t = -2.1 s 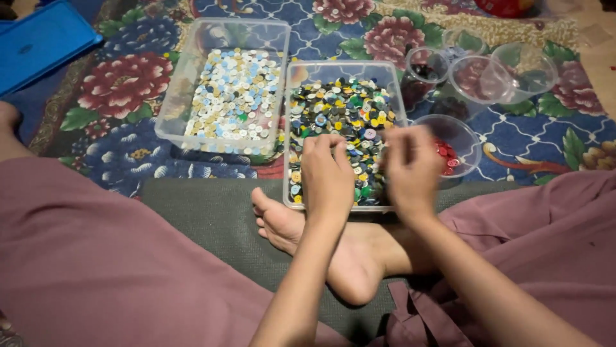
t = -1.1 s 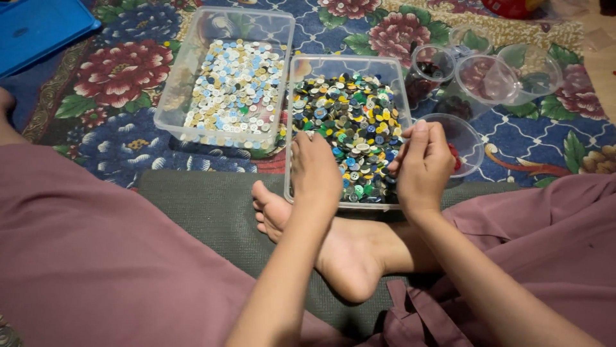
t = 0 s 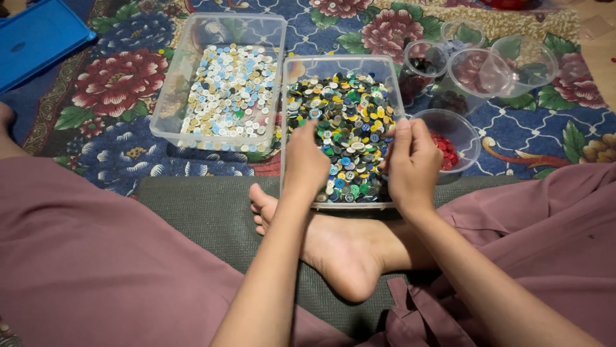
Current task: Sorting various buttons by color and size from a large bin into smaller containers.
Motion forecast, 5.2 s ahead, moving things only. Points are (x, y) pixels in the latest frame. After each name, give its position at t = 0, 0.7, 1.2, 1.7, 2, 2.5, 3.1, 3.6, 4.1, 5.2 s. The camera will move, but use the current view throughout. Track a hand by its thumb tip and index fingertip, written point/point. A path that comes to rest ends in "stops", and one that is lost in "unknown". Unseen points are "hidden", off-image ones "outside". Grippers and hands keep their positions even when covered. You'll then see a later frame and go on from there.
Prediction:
small orange button: hidden hidden hidden hidden hidden hidden hidden (364, 141) (354, 134) hidden
left hand: (310, 151)/(312, 120) (325, 145)/(325, 114) (308, 144)/(290, 101) (347, 171)/(352, 142) (362, 177)/(379, 151) (279, 139)/(289, 133) (305, 138)/(306, 137) (361, 138)/(365, 140) (349, 129)/(358, 134) (340, 154)/(320, 143)
right hand: (406, 122)/(388, 139) (397, 125)/(382, 142) (399, 125)/(383, 142) (399, 126)/(384, 142) (401, 125)/(387, 141) (398, 125)/(383, 142) (397, 127)/(383, 143) (374, 133)/(367, 135) (364, 139)/(364, 123) (364, 143)/(371, 126)

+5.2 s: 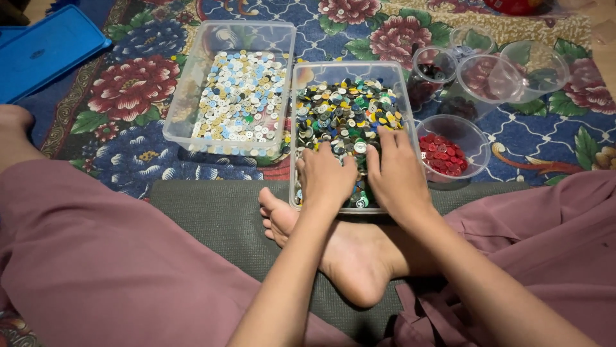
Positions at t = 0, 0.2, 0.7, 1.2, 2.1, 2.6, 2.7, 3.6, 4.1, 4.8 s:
left hand: (347, 157)/(326, 146) (346, 147)/(328, 142) (332, 134)/(320, 141) (332, 144)/(324, 134) (341, 150)/(324, 147) (325, 145)/(309, 110) (321, 146)/(310, 115) (339, 145)/(333, 146) (326, 145)/(305, 113) (327, 141)/(336, 141)
right hand: (371, 146)/(378, 129) (364, 139)/(373, 131) (362, 135)/(355, 127) (373, 159)/(362, 146) (362, 150)/(370, 146) (385, 138)/(384, 116) (399, 143)/(392, 125) (372, 122)/(362, 136) (397, 128)/(388, 107) (374, 128)/(359, 140)

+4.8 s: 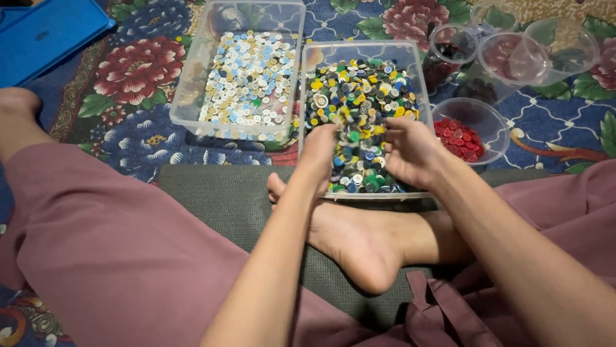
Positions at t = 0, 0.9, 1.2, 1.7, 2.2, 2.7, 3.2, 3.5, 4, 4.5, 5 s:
handful of mixed buttons: hidden hidden hidden hidden hidden hidden (371, 165) (376, 136) (414, 124) (404, 155) hidden
left hand: (336, 128)/(345, 129) (368, 148)/(362, 162) (323, 125)/(323, 120) (346, 112)/(338, 120) (335, 127)/(325, 111) (353, 171)/(326, 157) (368, 145)/(359, 163) (358, 114)/(345, 119) (325, 121)/(321, 86) (322, 131)/(322, 104) (319, 151)/(333, 113)
right hand: (386, 115)/(370, 128) (405, 128)/(394, 114) (402, 132)/(383, 122) (385, 131)/(380, 121) (480, 99)/(497, 98) (378, 170)/(399, 170) (357, 147)/(377, 169) (402, 100)/(388, 117) (454, 94)/(422, 100) (400, 131)/(403, 110) (330, 181)/(326, 182)

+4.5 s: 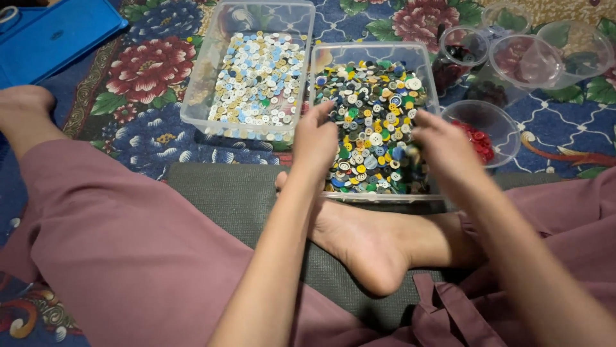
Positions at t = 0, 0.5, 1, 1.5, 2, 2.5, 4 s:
clear plastic bin of mixed dark, yellow and green buttons: (375, 120) (374, 122) (375, 121) (372, 119) (374, 118) (377, 120) (383, 141)
left hand: (330, 129)/(330, 102) (327, 149)/(342, 111) (344, 158)/(355, 122) (342, 158)/(349, 120) (338, 156)/(341, 117) (338, 154)/(342, 114) (334, 178)/(334, 146)
right hand: (409, 129)/(412, 109) (337, 179)/(333, 180) (387, 160)/(398, 125) (396, 139)/(387, 108) (365, 157)/(346, 139) (362, 140)/(363, 110) (370, 216)/(394, 229)

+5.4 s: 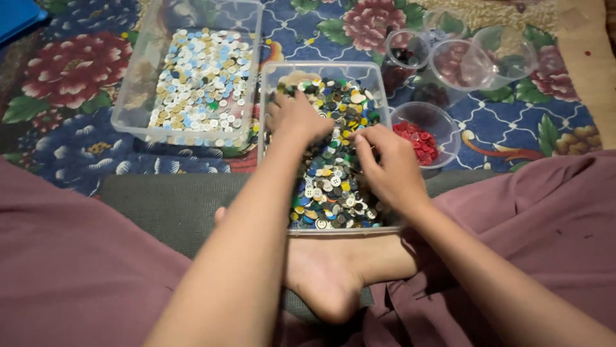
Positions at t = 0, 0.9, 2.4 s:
left hand: (333, 120)/(297, 96) (314, 142)/(327, 139) (294, 148)/(299, 136)

